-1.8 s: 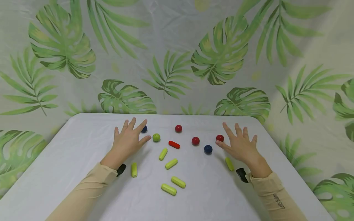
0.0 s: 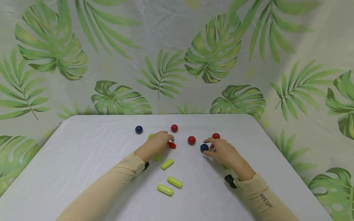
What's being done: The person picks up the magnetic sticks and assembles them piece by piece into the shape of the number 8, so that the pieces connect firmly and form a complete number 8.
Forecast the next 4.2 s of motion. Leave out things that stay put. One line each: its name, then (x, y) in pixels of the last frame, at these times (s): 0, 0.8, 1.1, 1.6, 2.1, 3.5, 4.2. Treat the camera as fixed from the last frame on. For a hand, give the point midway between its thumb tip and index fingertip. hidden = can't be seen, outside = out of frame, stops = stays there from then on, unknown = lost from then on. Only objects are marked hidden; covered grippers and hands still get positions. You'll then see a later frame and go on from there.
red magnetic stick: (171, 145) (173, 145) (174, 145) (176, 146) (179, 149) (184, 152) (184, 152)
dark blue magnetic ball: (204, 148) (204, 149) (203, 150) (199, 152) (196, 152) stops
left hand: (173, 143) (174, 144) (176, 145) (178, 147) (181, 149) (186, 152) (187, 151)
right hand: (206, 147) (205, 149) (205, 150) (201, 152) (198, 153) stops

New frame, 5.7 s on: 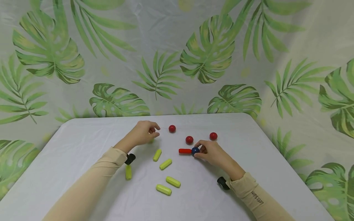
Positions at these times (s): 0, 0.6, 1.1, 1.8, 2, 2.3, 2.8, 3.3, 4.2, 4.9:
dark blue magnetic ball: (137, 131) (137, 131) (137, 131) (137, 131) (137, 131) (137, 131) (136, 129) (147, 131) (169, 147) (173, 150)
left hand: (162, 133) (148, 124) (143, 125) (143, 129) (143, 129) (143, 129) (141, 128) (153, 130) (174, 147) (178, 150)

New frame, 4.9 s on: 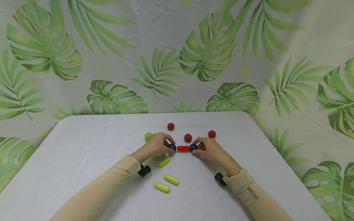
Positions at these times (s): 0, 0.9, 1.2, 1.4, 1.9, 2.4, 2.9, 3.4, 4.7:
left hand: (177, 148) (177, 148) (176, 148) (175, 148) (168, 156) (167, 162) (168, 162) stops
right hand: (196, 148) (195, 148) (195, 148) (195, 148) (195, 149) (192, 148) (187, 146) (183, 146) (181, 147)

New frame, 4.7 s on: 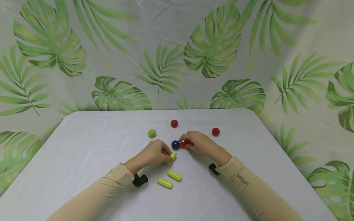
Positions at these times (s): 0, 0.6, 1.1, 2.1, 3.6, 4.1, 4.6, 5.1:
yellow-green magnetic stick: (171, 157) (174, 156) (174, 155) (175, 155) (176, 155) (178, 153) stops
left hand: (174, 158) (176, 155) (176, 155) (178, 154) (178, 143) (180, 142) stops
right hand: (185, 144) (185, 144) (185, 144) (185, 144) (186, 145) (187, 142) (204, 129) (206, 128)

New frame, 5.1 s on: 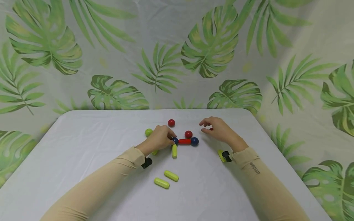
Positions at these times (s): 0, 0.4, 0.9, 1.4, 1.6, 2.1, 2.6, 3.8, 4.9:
red magnetic ball: (189, 134) (189, 134) (187, 134) (185, 135) (185, 135) (188, 133) (189, 137) (178, 160) (175, 159)
right hand: (203, 128) (194, 130) (189, 133) (187, 134) (186, 135) (189, 133) (190, 137) (180, 160) (177, 159)

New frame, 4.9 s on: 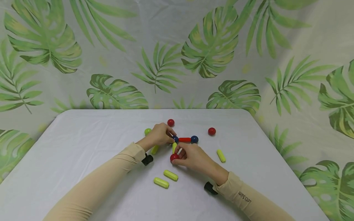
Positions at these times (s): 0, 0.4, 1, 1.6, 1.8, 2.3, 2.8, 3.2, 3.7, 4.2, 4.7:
yellow-green magnetic stick: (171, 175) (171, 175) (171, 175) (171, 175) (171, 175) (171, 175) (171, 176) (171, 175) (171, 175) (176, 175) (187, 167)
left hand: (178, 139) (178, 139) (178, 139) (177, 139) (177, 139) (178, 140) (178, 149) (179, 153) (178, 157) stops
right hand: (177, 158) (177, 158) (178, 159) (180, 163) (180, 166) (179, 172) (178, 175) (178, 176) (179, 176) (184, 175) (194, 168)

